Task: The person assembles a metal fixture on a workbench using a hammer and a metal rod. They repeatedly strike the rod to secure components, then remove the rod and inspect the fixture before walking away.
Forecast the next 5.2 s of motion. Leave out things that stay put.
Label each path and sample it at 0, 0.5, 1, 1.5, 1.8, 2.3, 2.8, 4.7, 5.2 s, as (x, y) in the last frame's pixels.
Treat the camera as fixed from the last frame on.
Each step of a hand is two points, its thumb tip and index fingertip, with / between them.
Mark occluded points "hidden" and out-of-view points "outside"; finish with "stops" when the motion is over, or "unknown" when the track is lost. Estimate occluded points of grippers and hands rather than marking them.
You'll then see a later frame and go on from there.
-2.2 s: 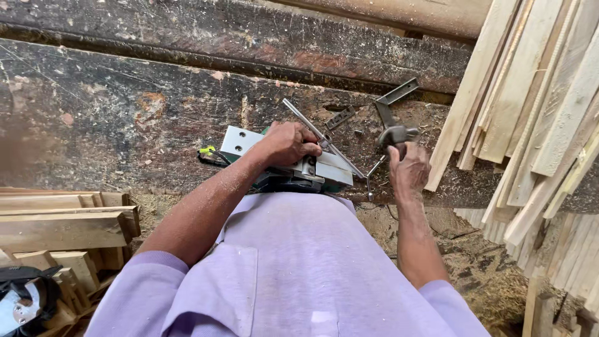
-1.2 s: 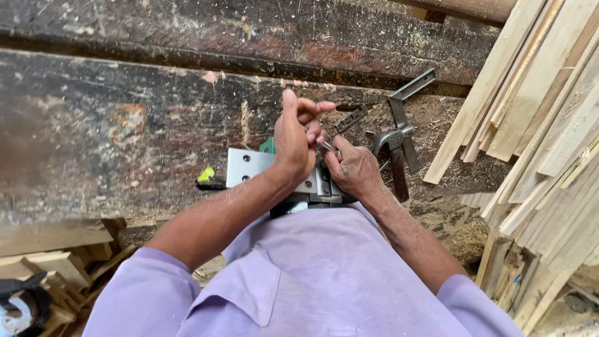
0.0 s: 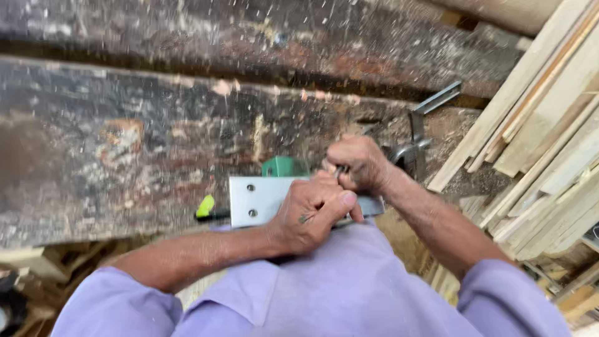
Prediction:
claw hammer: (404, 157) (394, 141) (386, 128) (404, 81) (444, 91) (140, 147) (4, 107) outside outside
T-handle socket wrench: (339, 170) (400, 166) (406, 171) (247, 239) (127, 206) (27, 126) (18, 123) outside (4, 128)
green electric planer with metal base: (285, 197) (302, 185) stops
left hand: (356, 200)/(362, 211) (393, 209)/(405, 167) (408, 179)/(417, 164) (250, 240)/(232, 230) (120, 196)/(108, 199) (8, 105)/outside outside outside outside
right hand: (327, 179)/(341, 169) (416, 147)/(374, 150) (381, 140)/(392, 134) (393, 92)/(402, 88) (421, 106)/(410, 100) (176, 172)/(196, 162) (50, 120)/(71, 102) outside/(57, 81) (3, 64)/(71, 73)

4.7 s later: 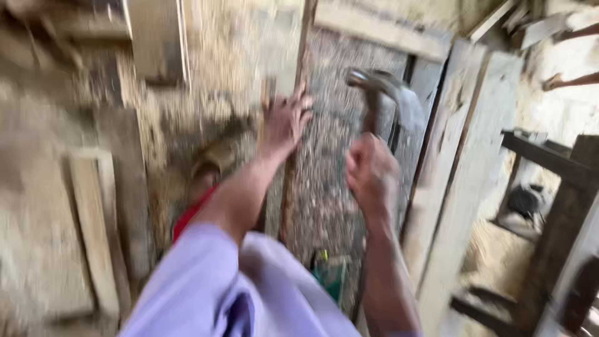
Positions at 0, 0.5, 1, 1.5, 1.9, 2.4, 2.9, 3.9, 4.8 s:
claw hammer: (373, 108) (360, 109) (352, 120) (334, 128) (315, 137) (357, 336) (266, 331) outside outside
T-handle socket wrench: (305, 105) (306, 109) (306, 110) (304, 111) (298, 110) (326, 210) (340, 320) (305, 316) (295, 292)
green electric planer with metal base: (329, 276) (329, 276) (329, 276) (329, 276) (329, 276) (329, 276) (329, 276) (299, 279) (286, 267)
left hand: (318, 111)/(319, 93) (319, 115)/(318, 96) (317, 112)/(316, 97) (310, 110)/(312, 93) (308, 114)/(307, 101) (328, 216)/(329, 203) (339, 327)/(358, 321) (288, 289)/(298, 282) (258, 298)/(269, 305)
right hand: (366, 154)/(358, 169) (357, 146)/(345, 161) (347, 145)/(334, 163) (331, 150)/(325, 156) (311, 152)/(307, 165) outside (257, 336)/outside (308, 314)/(302, 308) (298, 284)/(287, 293)

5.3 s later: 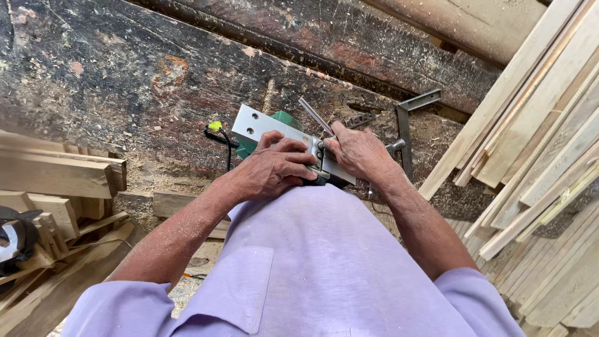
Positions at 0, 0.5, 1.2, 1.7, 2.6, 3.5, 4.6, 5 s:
claw hammer: (394, 150) (394, 150) (382, 157) (393, 125) (371, 117) (379, 157) stops
T-handle socket wrench: (332, 137) (329, 135) (326, 134) (326, 132) (326, 132) (322, 127) (322, 128) (321, 133)
green electric planer with metal base: (288, 143) (293, 151) (284, 151) (282, 147) (284, 148) (282, 147) (273, 145) (273, 145)
left hand: (300, 187)/(313, 180) (316, 125)/(311, 115) (321, 141)/(319, 135) (319, 140)/(319, 136) (319, 141)/(320, 137) (315, 139)/(313, 140) (303, 52)/(333, 70) (300, 83)/(320, 104)
right hand: (327, 140)/(337, 135) (323, 147)/(330, 119) (379, 152)/(390, 147) (385, 129)/(380, 136) (364, 114)/(363, 120) (313, 121)/(328, 134) (323, 131)/(329, 138) (325, 146)/(332, 148)

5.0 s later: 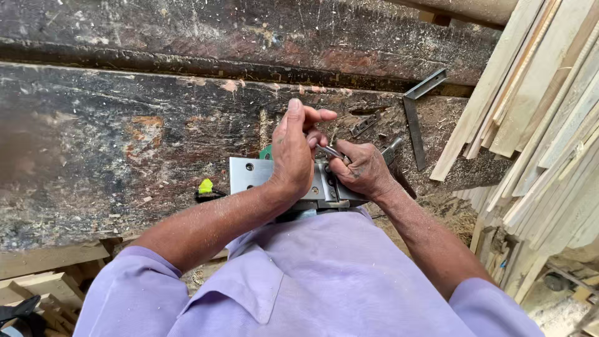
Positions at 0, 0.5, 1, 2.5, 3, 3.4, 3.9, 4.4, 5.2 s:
claw hammer: (393, 159) (393, 159) (393, 159) (379, 155) (397, 150) (416, 158) (365, 135) (373, 117) (367, 116)
T-handle socket wrench: (331, 152) (331, 147) (361, 158) (424, 165) stops
green electric planer with metal base: (288, 183) (288, 183) (288, 183) (278, 173) (279, 172) (282, 175) (287, 176) stops
left hand: (293, 99)/(319, 116) (345, 175)/(359, 194) (379, 273)/(382, 243) (309, 202)/(296, 188) (320, 197)/(304, 191) (330, 201)/(313, 204) (334, 201)/(317, 202) (339, 203)/(320, 206) (337, 201)/(316, 208)
right hand: (332, 155)/(339, 156) (326, 170)/(336, 154) (337, 151)/(334, 148) (368, 150)/(371, 139) (401, 163)/(404, 154) (423, 172)/(430, 158) (366, 148)/(369, 140) (371, 128)/(372, 131) (362, 129)/(367, 130)

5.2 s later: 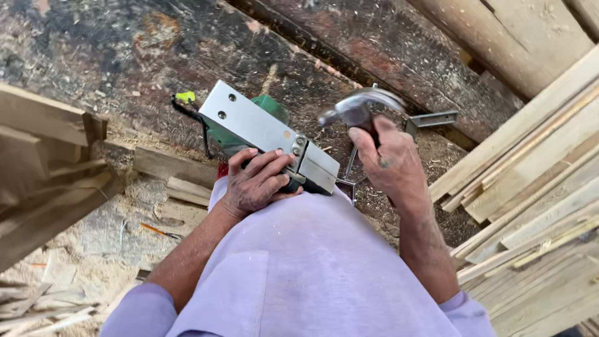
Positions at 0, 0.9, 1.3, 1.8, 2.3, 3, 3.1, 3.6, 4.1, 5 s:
claw hammer: (360, 117) (321, 138) (323, 133) (330, 128) (348, 120) (336, 126) (357, 119) (332, 123) (326, 126) (345, 119)
right hand: (353, 131)/(359, 136) (323, 147)/(338, 144) (325, 141)/(341, 131) (328, 146)/(344, 146) (340, 132)/(351, 128) (329, 140)/(339, 135) (341, 129)/(346, 120) (328, 139)/(338, 139) (324, 138)/(339, 130) (340, 136)/(353, 141)

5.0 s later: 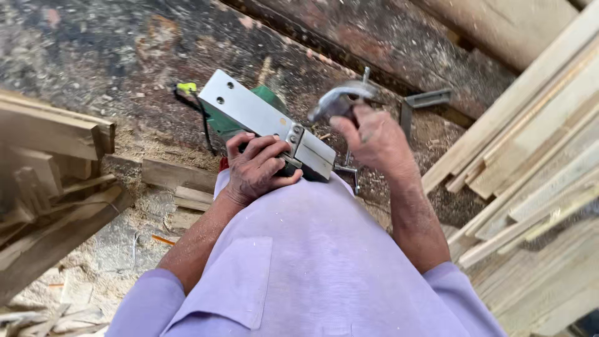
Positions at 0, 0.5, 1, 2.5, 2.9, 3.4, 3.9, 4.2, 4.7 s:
claw hammer: (343, 108) (346, 102) (325, 116) (390, 167) stops
T-handle socket wrench: (366, 77) (366, 77) (366, 77) (372, 160) (317, 151) (311, 143) (309, 134) (317, 137) (315, 132)
green electric planer with metal base: (263, 124) (264, 122) (265, 122) (256, 106) (266, 112) (268, 119) stops
left hand: (299, 170)/(277, 170) (299, 165)/(275, 166) (302, 166)/(275, 168) (263, 152)/(268, 128) (266, 164)/(285, 140) (276, 170)/(286, 155) (275, 169)/(285, 159) stops
right hand: (340, 124)/(353, 129) (339, 117)/(347, 125) (324, 123)/(336, 135) (349, 110)/(354, 96) (322, 98)/(321, 103) (318, 110)/(318, 129) (316, 117)/(318, 123) (312, 113)/(318, 124) (302, 114)/(314, 120)

